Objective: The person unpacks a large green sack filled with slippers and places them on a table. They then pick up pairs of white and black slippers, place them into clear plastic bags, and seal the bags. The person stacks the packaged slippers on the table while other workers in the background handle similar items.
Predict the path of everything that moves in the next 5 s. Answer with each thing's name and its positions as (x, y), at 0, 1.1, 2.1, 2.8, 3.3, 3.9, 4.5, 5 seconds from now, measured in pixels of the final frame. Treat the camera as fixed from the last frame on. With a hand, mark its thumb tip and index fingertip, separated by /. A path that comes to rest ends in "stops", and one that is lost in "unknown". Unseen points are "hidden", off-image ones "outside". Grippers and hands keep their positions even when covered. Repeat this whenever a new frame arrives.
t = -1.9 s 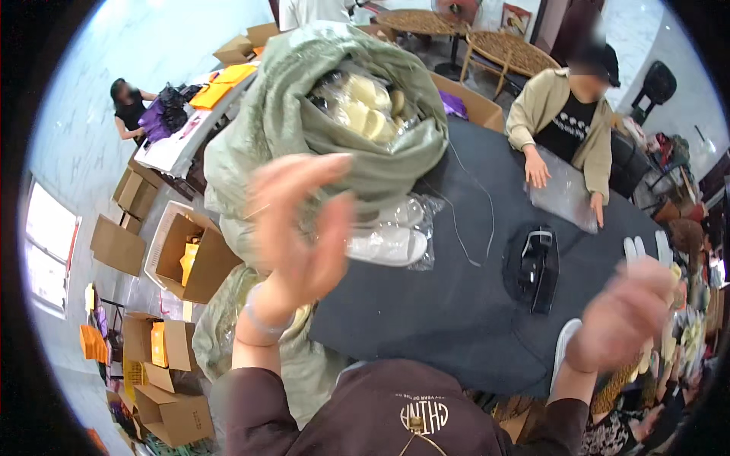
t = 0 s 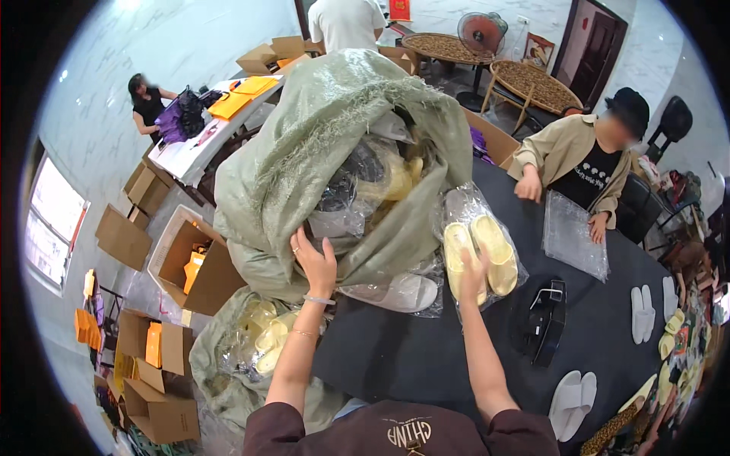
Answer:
large green woven sack: (340, 171) (347, 157) (339, 165) (329, 165) (334, 157) (330, 163) (315, 166) (329, 176)
bagged pair of yellow slippers: (480, 253) (489, 274) stops
bunch of bagged black and yellow slippers: (367, 180) (348, 197) (483, 229) (458, 251) stops
bunch of bagged yellow slippers: hidden hidden (402, 191) (396, 205) (398, 215) (407, 209) (427, 188) (575, 155)
left hand: (327, 241)/(302, 227) (256, 188)/(239, 185) (256, 185)/(233, 186) (371, 270)/(377, 264) (372, 271)/(378, 265) (373, 271)/(378, 266) (362, 268)/(364, 254) (302, 246)/(304, 239)
right hand: (465, 255)/(491, 250) (388, 197)/(382, 196) (500, 246)/(517, 253) (398, 167)/(432, 152) (410, 167)/(417, 161) (422, 168)/(427, 167) (454, 182)/(458, 176) (569, 180)/(581, 171)

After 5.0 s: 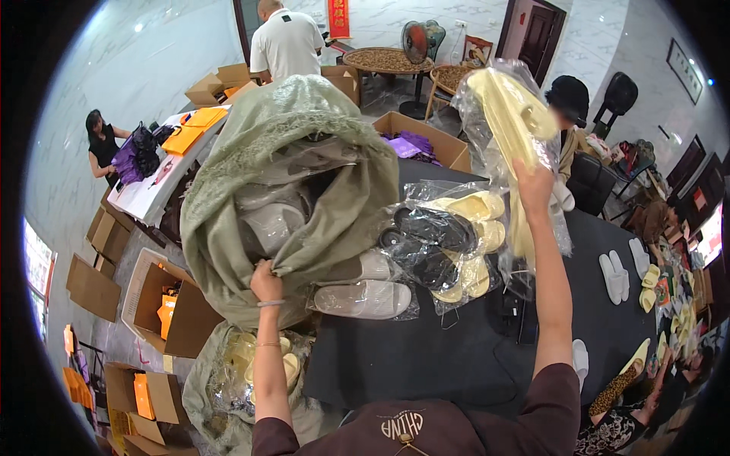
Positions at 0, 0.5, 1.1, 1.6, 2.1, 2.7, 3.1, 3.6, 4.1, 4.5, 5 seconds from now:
large green woven sack: (290, 199) (292, 197) (287, 202) (292, 204) (284, 202) (257, 195) (242, 205) (255, 217) (270, 203) (272, 204) (246, 214)
bunch of bagged yellow slippers: (516, 142) (459, 220) (453, 222) (451, 215) (442, 212) (447, 209) stops
left hand: (274, 271)/(275, 264) (271, 292)/(269, 278) (302, 306)/(287, 286) (298, 309)/(287, 290) (299, 296)/(291, 293) (230, 159)/(229, 148) (206, 195)/(219, 163) (233, 170)/(195, 153) (256, 130)/(264, 124) (222, 122)/(232, 126) (177, 156)/(164, 141)
right hand: (513, 165)/(524, 156) (450, 231)/(442, 223) (430, 243)/(440, 218) (475, 244)/(496, 237) (469, 241)/(487, 228) (321, 155)/(325, 127) (298, 123)/(296, 110) (317, 140)/(310, 145) (342, 120)/(344, 115) (329, 168)/(322, 153) (324, 125)/(315, 122)

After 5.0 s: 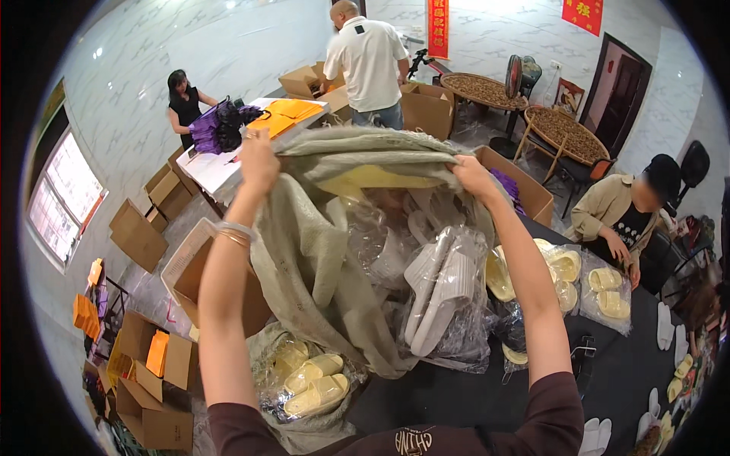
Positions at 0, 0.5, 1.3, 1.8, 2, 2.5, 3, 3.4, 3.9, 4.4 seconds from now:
large green woven sack: (359, 239) (374, 244) (381, 241) (373, 241) (377, 237) (374, 241) (407, 224) (389, 227) (392, 244) (381, 244)
left hand: (289, 150)/(276, 130) (296, 239)/(290, 227) (392, 161)/(393, 135) (393, 128)/(391, 135) (390, 122)/(390, 134) (380, 123)/(386, 109) (298, 213)/(291, 185) (283, 203)/(270, 191) (296, 261)/(271, 246) (309, 318)/(278, 307)
right hand: (463, 166)/(453, 159) (491, 180)/(482, 181) (472, 162)/(461, 161) (456, 179)/(461, 162) (482, 172)/(481, 165) (467, 194)/(474, 187) (455, 248)/(470, 224) (416, 307)/(433, 264) (420, 325)/(444, 286) (406, 391)/(436, 344)

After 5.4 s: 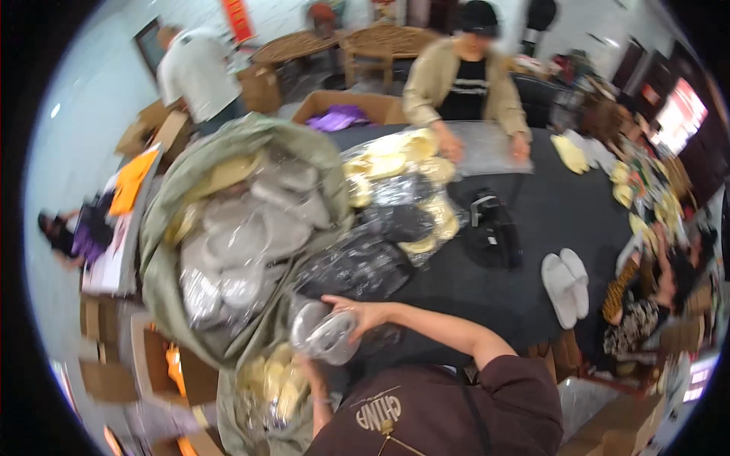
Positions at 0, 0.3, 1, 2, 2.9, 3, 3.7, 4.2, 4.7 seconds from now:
bagged pair of light grey slippers: (325, 331) (335, 336) (386, 191) (376, 196) (376, 196) (376, 196) hidden hidden hidden
bunch of bagged light grey slippers: (237, 245) (237, 245) (237, 245) (233, 248) (237, 254) (244, 245) (342, 201) (358, 212) (359, 224)
left hand: (294, 356)/(295, 346) (313, 352)/(314, 338) (323, 315)/(320, 307) (238, 281)/(215, 309) (224, 282)/(226, 283) (235, 274)/(239, 275) (309, 259)/(309, 254) (339, 289)/(347, 287) (346, 302)/(340, 295)
right hand: (353, 342)/(328, 319) (356, 346)/(335, 313) (409, 186)/(434, 184) (293, 238)/(277, 196) (299, 236)/(278, 225) (299, 241)/(275, 231) (393, 219)/(379, 217) (389, 234)/(378, 234) (403, 265)/(379, 259)

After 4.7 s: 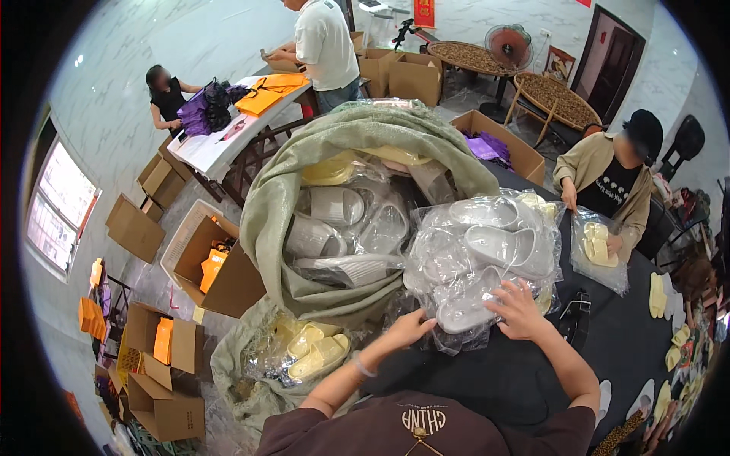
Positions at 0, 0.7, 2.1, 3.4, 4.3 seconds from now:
left hand: (434, 323)/(429, 313) (341, 90)/(341, 94) (316, 109)/(309, 110) (288, 221)/(263, 218) (273, 272)/(279, 261)
right hand: (503, 321)/(490, 305) (448, 148)/(445, 122) (441, 128)/(441, 122) (353, 235)/(348, 214) (326, 268)/(336, 221)

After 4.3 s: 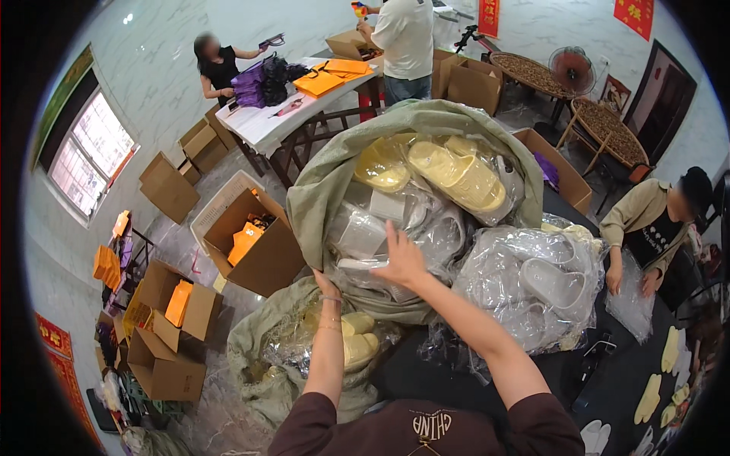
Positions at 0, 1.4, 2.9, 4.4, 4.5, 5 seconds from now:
large green woven sack: (411, 205) (409, 200) (409, 200) (459, 159) (457, 159) (469, 156)
bunch of bagged light grey slippers: (394, 234) (380, 246) (483, 252) (457, 268) stops
left hand: (312, 262)/(320, 251) (365, 264)/(367, 257) (394, 247)/(368, 231) (504, 169)/(523, 163) (505, 167)/(514, 164) (509, 129)/(504, 128)
right hand: (376, 270)/(395, 223) (410, 252)/(412, 211) (502, 297)/(518, 272) (525, 198)/(539, 186) (519, 207)/(533, 198) (512, 218)/(525, 204)

